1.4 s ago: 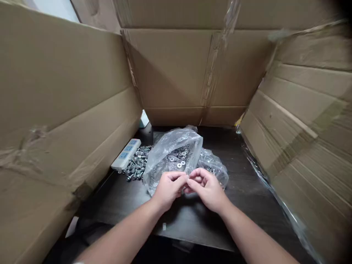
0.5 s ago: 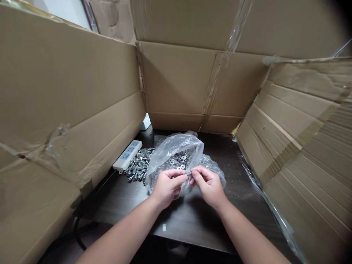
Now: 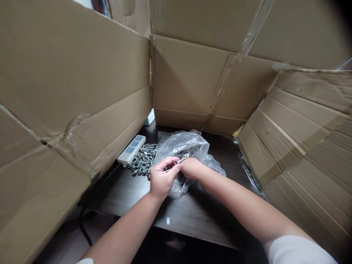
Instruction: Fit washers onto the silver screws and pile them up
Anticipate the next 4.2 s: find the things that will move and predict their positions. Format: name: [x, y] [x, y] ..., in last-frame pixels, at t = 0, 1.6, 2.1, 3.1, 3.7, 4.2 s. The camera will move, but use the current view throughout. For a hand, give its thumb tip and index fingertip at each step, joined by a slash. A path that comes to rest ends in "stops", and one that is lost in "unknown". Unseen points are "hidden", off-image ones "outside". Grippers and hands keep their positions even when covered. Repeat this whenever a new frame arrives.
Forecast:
silver screw: [178, 163] [180, 163] [181, 162] [179, 161] [181, 162] [194, 167]
flat silver washer: hidden [184, 161] [182, 161] [177, 161] [179, 162] [192, 167]
left hand: [181, 165]/[179, 161] [182, 164]/[182, 161] [181, 164]/[180, 161] [178, 164]/[176, 161] [181, 164]/[179, 162] [195, 169]/[191, 167]
right hand: [180, 169]/[177, 170] [189, 162]/[183, 158] [187, 165]/[181, 162] [173, 162]/[174, 159] [182, 164]/[181, 164] [202, 163]/[202, 161]

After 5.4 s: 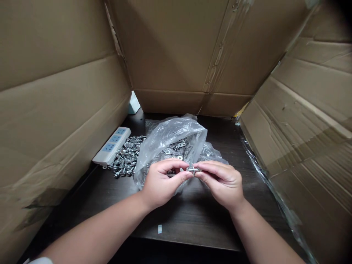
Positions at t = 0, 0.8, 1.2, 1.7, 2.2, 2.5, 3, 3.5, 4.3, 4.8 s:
right hand: [196, 174]/[195, 167] [198, 177]/[196, 169] [198, 173]/[194, 171] [200, 169]/[194, 158] [197, 170]/[194, 180] [200, 169]/[193, 160] [198, 165]/[197, 184] [194, 176]/[193, 165] [196, 174]/[194, 161] [196, 168]/[197, 182]

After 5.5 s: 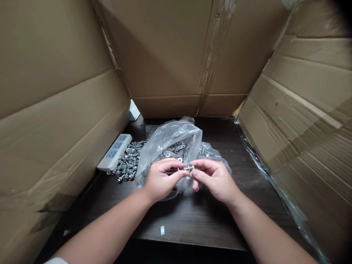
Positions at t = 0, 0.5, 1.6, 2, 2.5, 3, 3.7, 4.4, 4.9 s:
right hand: [191, 172]/[189, 166] [194, 168]/[193, 179] [193, 165]/[193, 181] [191, 173]/[189, 162] [192, 174]/[189, 174] [194, 168]/[189, 164] [197, 159]/[191, 180] [192, 175]/[189, 172] [196, 163]/[191, 172]

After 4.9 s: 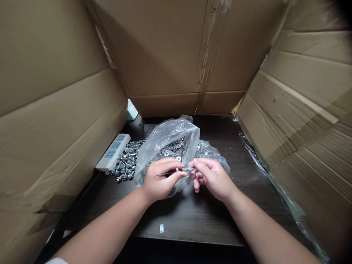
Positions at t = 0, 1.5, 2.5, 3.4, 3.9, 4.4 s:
right hand: [193, 161]/[189, 170] [191, 162]/[191, 178] [190, 164]/[195, 178] [192, 160]/[194, 177] [189, 168]/[188, 172] [190, 170]/[187, 163]

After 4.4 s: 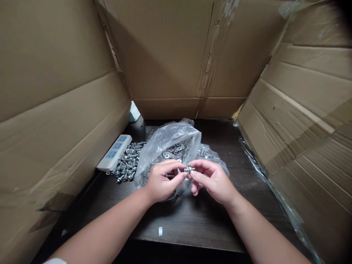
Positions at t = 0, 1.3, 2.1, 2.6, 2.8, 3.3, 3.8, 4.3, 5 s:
right hand: [192, 173]/[188, 167] [192, 166]/[192, 180] [191, 169]/[194, 182] [190, 174]/[188, 168] [190, 174]/[187, 171] [190, 166]/[192, 183] [189, 174]/[187, 167] [191, 169]/[194, 183] [189, 174]/[187, 170]

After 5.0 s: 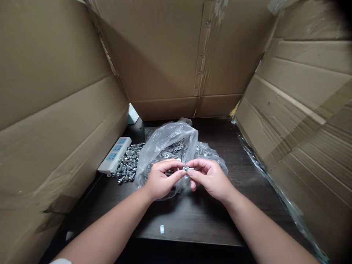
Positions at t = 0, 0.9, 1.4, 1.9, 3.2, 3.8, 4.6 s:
left hand: [185, 172]/[186, 169] [185, 171]/[184, 168] [187, 174]/[187, 171] [185, 172]/[184, 169] [185, 171]/[186, 169] [186, 177]/[193, 172] [185, 174]/[190, 171]
right hand: [187, 172]/[185, 168] [186, 171]/[184, 167] [188, 166]/[193, 181] [186, 172]/[184, 168] [186, 171]/[185, 166] [188, 163]/[189, 180] [186, 170]/[186, 173]

